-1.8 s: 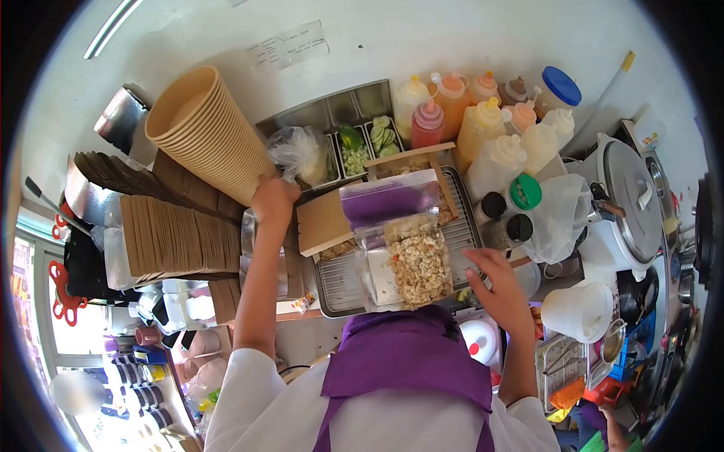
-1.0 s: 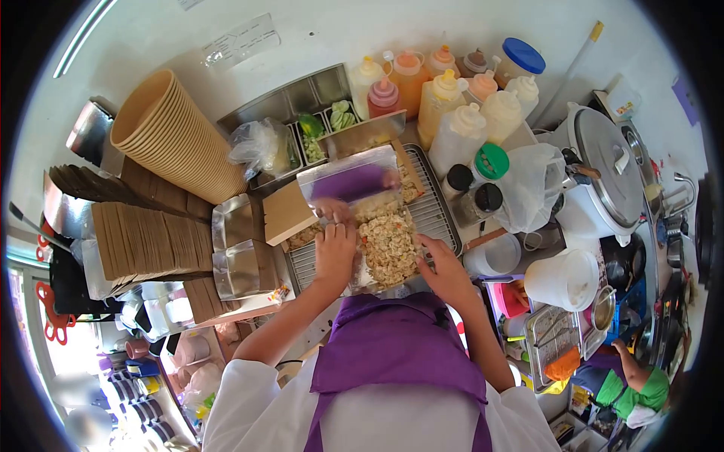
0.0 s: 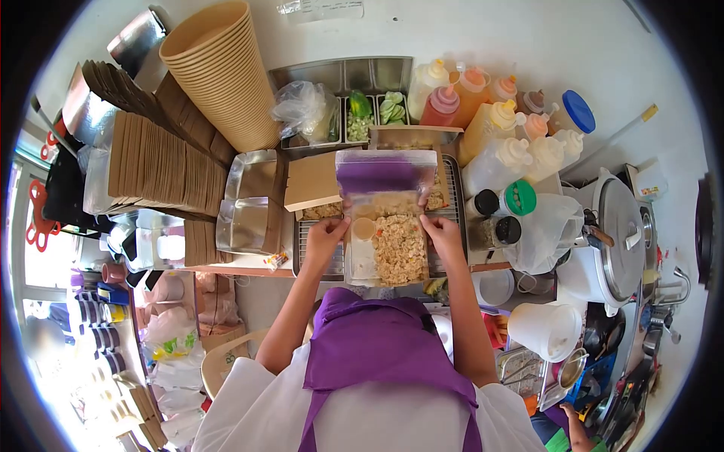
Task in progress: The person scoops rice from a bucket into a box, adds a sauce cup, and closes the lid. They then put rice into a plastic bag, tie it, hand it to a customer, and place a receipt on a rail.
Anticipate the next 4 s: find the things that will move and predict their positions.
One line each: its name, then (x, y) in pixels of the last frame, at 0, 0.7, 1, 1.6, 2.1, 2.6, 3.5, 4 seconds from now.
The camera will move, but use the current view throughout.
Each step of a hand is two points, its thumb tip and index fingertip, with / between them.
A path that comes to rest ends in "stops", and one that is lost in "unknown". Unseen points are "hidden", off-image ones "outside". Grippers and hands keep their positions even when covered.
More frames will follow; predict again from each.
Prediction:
left hand: (346, 218)/(346, 226) (345, 240)/(343, 243) (348, 248)/(344, 243) (351, 270)/(342, 234) (340, 229)/(343, 214) (358, 220)/(357, 214) (376, 218)/(371, 213) (348, 214)/(353, 211)
right hand: (423, 216)/(424, 227) (423, 236)/(426, 243) (425, 244)/(426, 245) (423, 269)/(425, 242) (439, 215)/(430, 213) (416, 215)/(417, 213) (399, 215)/(404, 216) (420, 209)/(418, 212)

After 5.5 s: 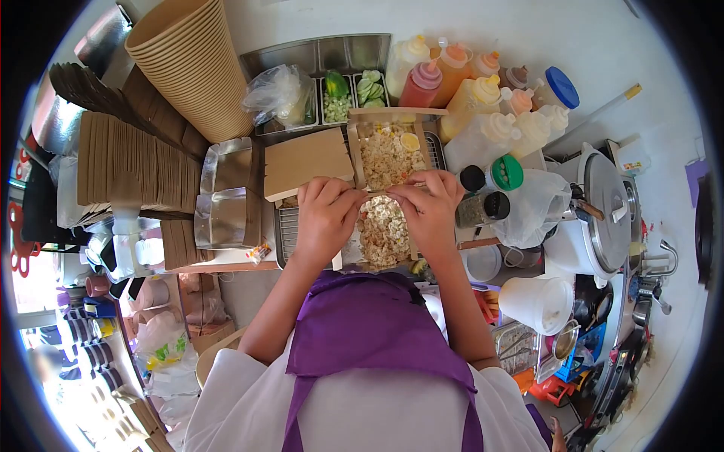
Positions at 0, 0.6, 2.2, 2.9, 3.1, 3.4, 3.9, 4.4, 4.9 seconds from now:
foil-lined cardboard meal box with rice: (378, 229) (373, 236) hidden hidden hidden (310, 233) stops
paper receipt: hidden hidden outside (177, 434) (175, 420) (173, 392) (180, 1) hidden hidden
left hand: (356, 208)/(362, 191) (329, 246)/(310, 227) unknown
right hand: (394, 203)/(394, 189) (415, 238)/(411, 230) unknown

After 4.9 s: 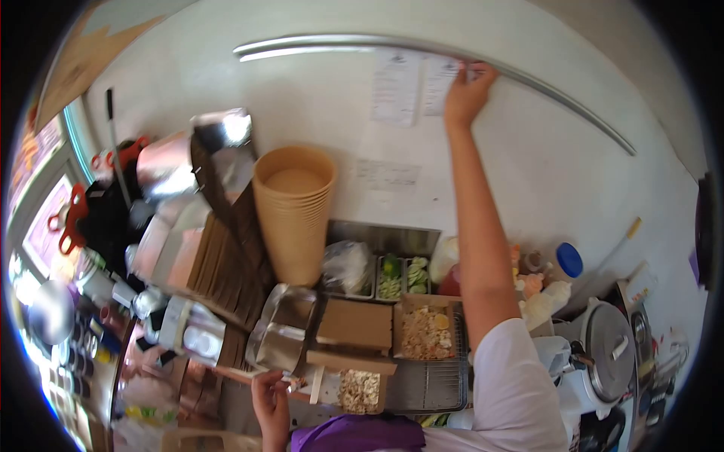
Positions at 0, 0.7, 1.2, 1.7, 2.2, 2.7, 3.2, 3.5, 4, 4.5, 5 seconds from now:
clear plastic bag: hidden hidden hidden (106, 407) (122, 417) (195, 418) outside outside outside outside outside
left hand: (279, 384)/(277, 375) (169, 387)/(167, 381) (127, 409)/(119, 406) (106, 412)/(103, 411) (136, 412)/(137, 410) (186, 420)/(187, 412) (262, 435)/(259, 426) outside outside outside outside
right hand: (461, 66)/(476, 67) (306, 423)/(302, 417) (200, 406)/(199, 394) (170, 413)/(170, 406) (134, 418)/(128, 402) (227, 408)/(229, 410) outside outside outside outside outside

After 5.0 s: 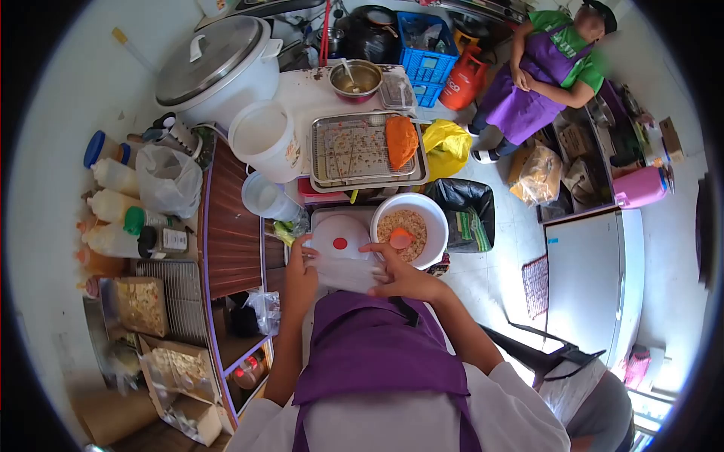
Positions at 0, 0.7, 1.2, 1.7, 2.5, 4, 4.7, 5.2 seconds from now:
clear plastic bag: (344, 269) (377, 244) (364, 248) (357, 243) (359, 251) (356, 253) (350, 242) (352, 234)
orange scoop: (399, 238) (399, 238) (399, 235) (411, 223) (399, 235) (382, 246) (394, 232) (379, 241)
left hand: (322, 273)/(317, 243) (359, 255)/(359, 232) (360, 259)/(351, 246) (374, 252)/(365, 251) (379, 251)/(386, 243) (376, 250)/(379, 242) (359, 251)/(351, 252) (367, 238)/(371, 233)
right hand: (378, 280)/(370, 247) (397, 255)/(393, 239) (406, 243)/(411, 225) (412, 237)/(414, 234) (396, 239)/(397, 241) (388, 252)/(387, 256) (401, 233)/(401, 238) (385, 247)/(387, 248)

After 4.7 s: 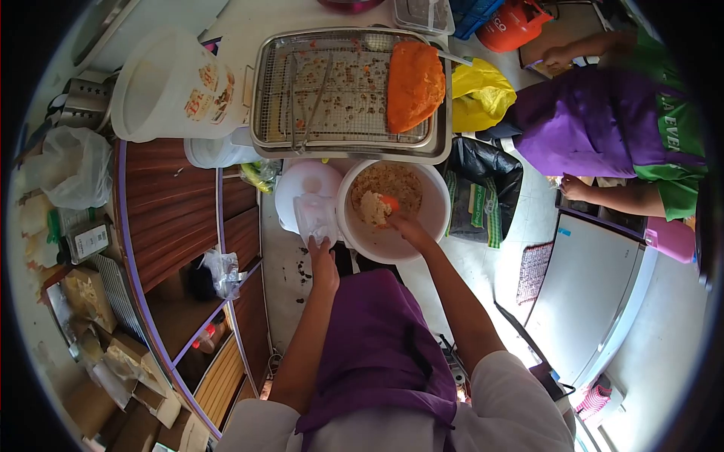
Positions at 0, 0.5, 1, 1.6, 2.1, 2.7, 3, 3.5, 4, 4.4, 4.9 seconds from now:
clear plastic bag: (316, 219) (320, 208) (319, 207) (339, 230) (361, 230) (359, 225) (365, 235) (371, 230) (365, 241) (232, 299) (211, 296)
orange scoop: (381, 207) (361, 211) (369, 218) (405, 221) (383, 239) (368, 224) (385, 229) (411, 222) (396, 208) (369, 207) (369, 207)
white round lid with red knob: (308, 192) (308, 192) (308, 192) (308, 192) (308, 192) (308, 192) (308, 192) (308, 192) (308, 192) (305, 198) (293, 213)
left hand: (325, 237)/(317, 231) (339, 219)/(348, 208) (338, 218)/(344, 206) (327, 246)/(313, 217) (362, 258)/(347, 214) (344, 243)/(342, 215) (355, 249)/(359, 225) (360, 246)/(361, 219) (339, 269)/(348, 241) (229, 332)/(234, 334) (197, 326)/(200, 326)
right hand: (389, 219)/(389, 225) (364, 229)/(367, 229) (373, 219)/(377, 226) (429, 223)/(432, 230) (415, 249)/(419, 258) (370, 259)/(372, 253) (384, 261)/(388, 257) (419, 255)/(420, 256) (414, 216)/(420, 207) (289, 218)/(284, 207) (278, 224)/(271, 215)

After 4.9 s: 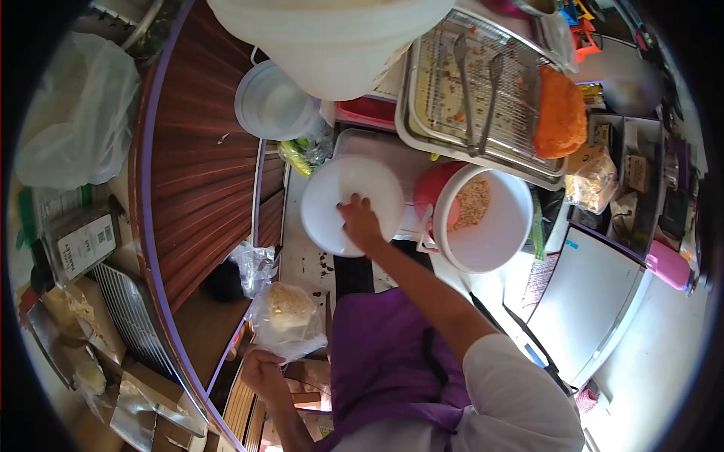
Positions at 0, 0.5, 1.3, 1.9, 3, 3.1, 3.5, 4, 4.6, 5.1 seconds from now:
clear plastic bag: (286, 319) (269, 393) outside (100, 401) (137, 397) (138, 394) (132, 371) (117, 392) (111, 376) (107, 374)
white round lid with red knob: (352, 206) (465, 243) (491, 183) (491, 183) (491, 183) (491, 183) hidden hidden hidden hidden
left hand: (266, 360)/(275, 363) (260, 410)/(273, 412) outside (100, 411)/(90, 407) (147, 416)/(127, 405) (152, 415)/(127, 402) (145, 368)/(99, 347) (120, 403)/(74, 387) (125, 395)/(101, 375) (137, 414)/(103, 384)
right hand: (351, 220)/(343, 208) (478, 279)/(480, 261) (345, 386)/(319, 374) (95, 381)/(87, 375) (132, 371)/(107, 365) (135, 371)/(115, 366) (132, 371)/(109, 361) (133, 379)/(114, 367) (127, 374)/(125, 368) (132, 367)/(117, 357)

